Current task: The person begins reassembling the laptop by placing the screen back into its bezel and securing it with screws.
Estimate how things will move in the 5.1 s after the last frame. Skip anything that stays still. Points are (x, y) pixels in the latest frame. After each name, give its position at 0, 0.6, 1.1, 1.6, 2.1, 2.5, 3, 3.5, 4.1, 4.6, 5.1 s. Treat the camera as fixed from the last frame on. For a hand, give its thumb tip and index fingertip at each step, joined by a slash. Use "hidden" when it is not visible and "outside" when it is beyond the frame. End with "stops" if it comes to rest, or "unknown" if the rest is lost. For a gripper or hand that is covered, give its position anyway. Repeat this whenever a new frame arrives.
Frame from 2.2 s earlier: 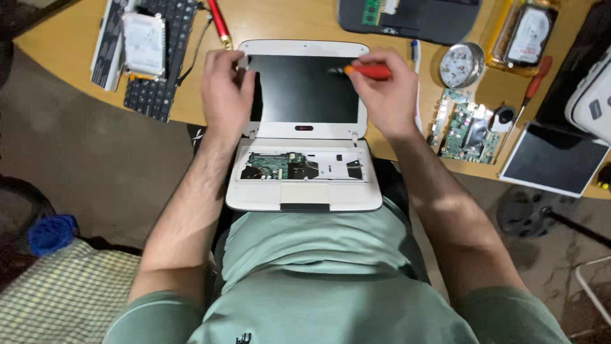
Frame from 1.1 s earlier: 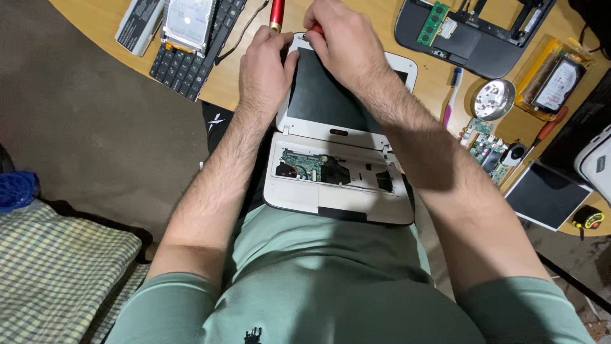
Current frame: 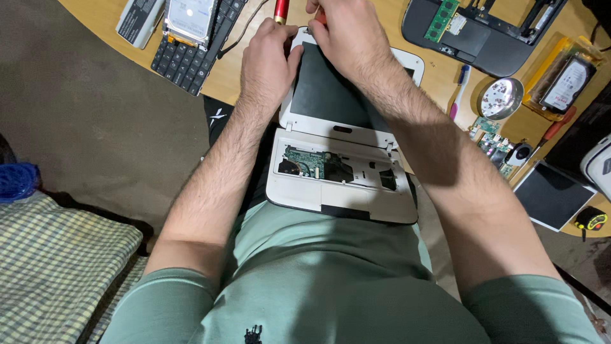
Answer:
short orange-handled screwdriver: (320, 16) (314, 21) (308, 25) (310, 23) (311, 21) (312, 19) hidden hidden (337, 30) (370, 58) (422, 130)
left hand: (299, 45)/(295, 28) (298, 46)/(297, 29) (300, 47)/(296, 29) (299, 46)/(295, 29) (299, 47)/(295, 30) (298, 46)/(295, 29) (299, 47)/(292, 23) (297, 46)/(296, 31) (301, 39)/(302, 26) (320, 47)/(315, 48) (385, 68)/(385, 69)
right hand: (321, 19)/(315, 11) (309, 24)/(298, 3) (312, 25)/(294, 9) (313, 9)/outside (307, 11)/(315, 3) (326, 18)/(308, 12) (319, 19)/(305, 8) (311, 17)/(321, 14) (332, 29)/(331, 17) (360, 53)/(365, 46) (424, 122)/(423, 122)

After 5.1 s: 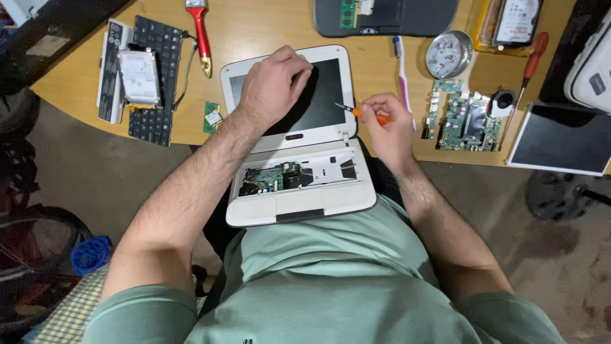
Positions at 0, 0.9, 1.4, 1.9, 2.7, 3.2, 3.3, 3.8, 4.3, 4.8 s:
short orange-handled screwdriver: (367, 115) (378, 123) (377, 123) (379, 123) (381, 118) (386, 107) (385, 108) (381, 114) (392, 104) (388, 71)
left hand: (306, 71)/(309, 72) (371, 49)/(380, 55) (372, 49)/(369, 59) (366, 52)/(369, 56) (282, 57)/(290, 52) (216, 145)/(213, 138) (222, 142)/(213, 135) (207, 121)/(207, 117) (258, 100)/(254, 92) (324, 64)/(331, 52)
right hand: (365, 106)/(364, 106) (376, 115)/(376, 115) (375, 116)/(375, 116) (377, 115)/(376, 115) (381, 111)/(379, 111) (386, 106)/(387, 101) (385, 106)/(387, 102) (381, 109)/(382, 106) (387, 104)/(388, 100) (369, 67)/(385, 63)

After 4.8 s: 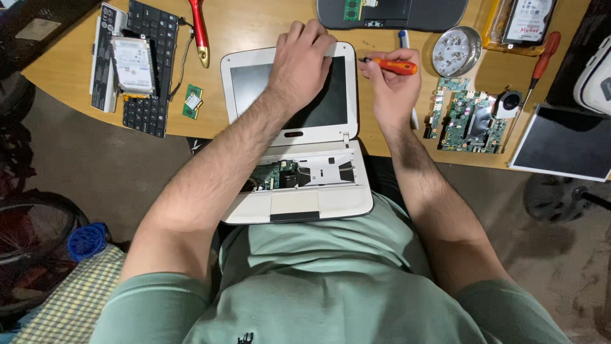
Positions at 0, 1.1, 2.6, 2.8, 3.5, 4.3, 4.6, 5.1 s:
short orange-handled screwdriver: (391, 66) (364, 67) (391, 43) (390, 44) (391, 47) (396, 46) (397, 56) (393, 68)
left hand: (324, 57)/(332, 44) (328, 58)/(331, 53) (326, 64)/(349, 51) (329, 66)/(348, 53) (324, 62)/(350, 57) (331, 58)/(341, 45) (328, 62)/(343, 43) (337, 65)/(347, 49)
right hand: (371, 62)/(388, 58) (350, 61)/(364, 62) (375, 41)/(398, 34) (370, 43)/(397, 35) (374, 41)/(397, 39) (378, 39)/(400, 39) (380, 50)/(401, 46) (377, 68)/(399, 60)

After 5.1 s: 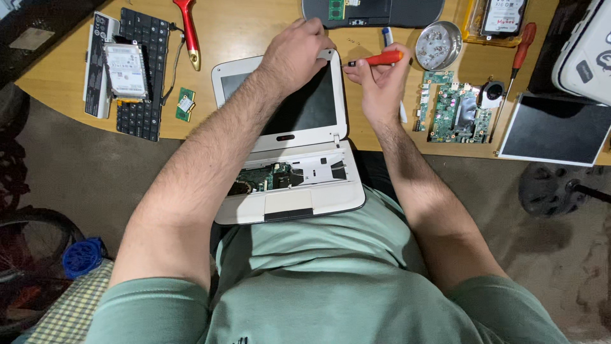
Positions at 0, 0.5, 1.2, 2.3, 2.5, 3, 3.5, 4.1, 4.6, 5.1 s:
short orange-handled screwdriver: (378, 59) (368, 79) (364, 73) (358, 69) (340, 77) (337, 82) (369, 57) (373, 62) (370, 85) (344, 101)
left hand: (324, 61)/(334, 46) (324, 60)/(334, 45) (325, 58)/(336, 46) (314, 52)/(321, 43) (313, 54)/(322, 42) (312, 55)/(320, 47) (312, 52)/(321, 49) (317, 56)/(334, 38) (332, 59)/(324, 51) (329, 63)/(323, 55)
right hand: (362, 60)/(383, 52) (356, 81)/(372, 73) (351, 80)/(367, 67) (346, 73)/(361, 60) (331, 79)/(341, 78) (330, 82)/(333, 77) (353, 59)/(370, 52) (358, 63)/(371, 59) (354, 87)/(370, 78) (335, 104)/(337, 96)

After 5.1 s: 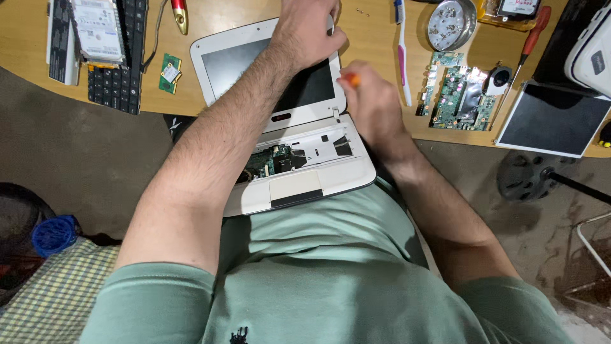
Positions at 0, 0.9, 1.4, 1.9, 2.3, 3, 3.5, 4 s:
short orange-handled screwdriver: (351, 79) (378, 65) (373, 63) (389, 68) (389, 74) (388, 48) (341, 17) (344, 17)
left hand: (334, 35)/(328, 25) (340, 41)/(334, 35) (341, 40)/(335, 37) unknown
right hand: (341, 82)/(344, 74) (361, 65)/(377, 59) (357, 67)/(372, 59) (373, 68)/(388, 57) (372, 75)/(388, 67) (373, 55)/(377, 44) (324, 38)/(335, 21) (328, 35)/(340, 18)

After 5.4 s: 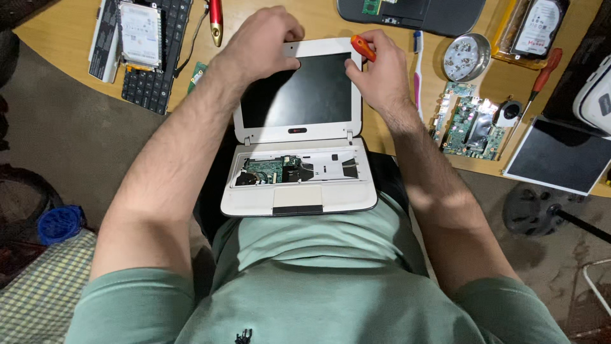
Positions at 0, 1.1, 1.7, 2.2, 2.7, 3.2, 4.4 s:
short orange-handled screwdriver: (363, 47) (342, 39) (342, 39) (341, 40) (322, 36) (323, 37) (331, 37)
left hand: (297, 63)/(301, 42) (306, 56)/(304, 42) (302, 61)/(301, 42) (293, 62)/(287, 42) (302, 49)/(303, 42) (302, 46)/(304, 42) (261, 68)/(256, 39)
right hand: (348, 60)/(360, 41) (327, 56)/(339, 35) (326, 55)/(340, 34) (325, 55)/(339, 35) (314, 49)/(317, 37) (314, 52)/(318, 38) (320, 58)/(330, 39)

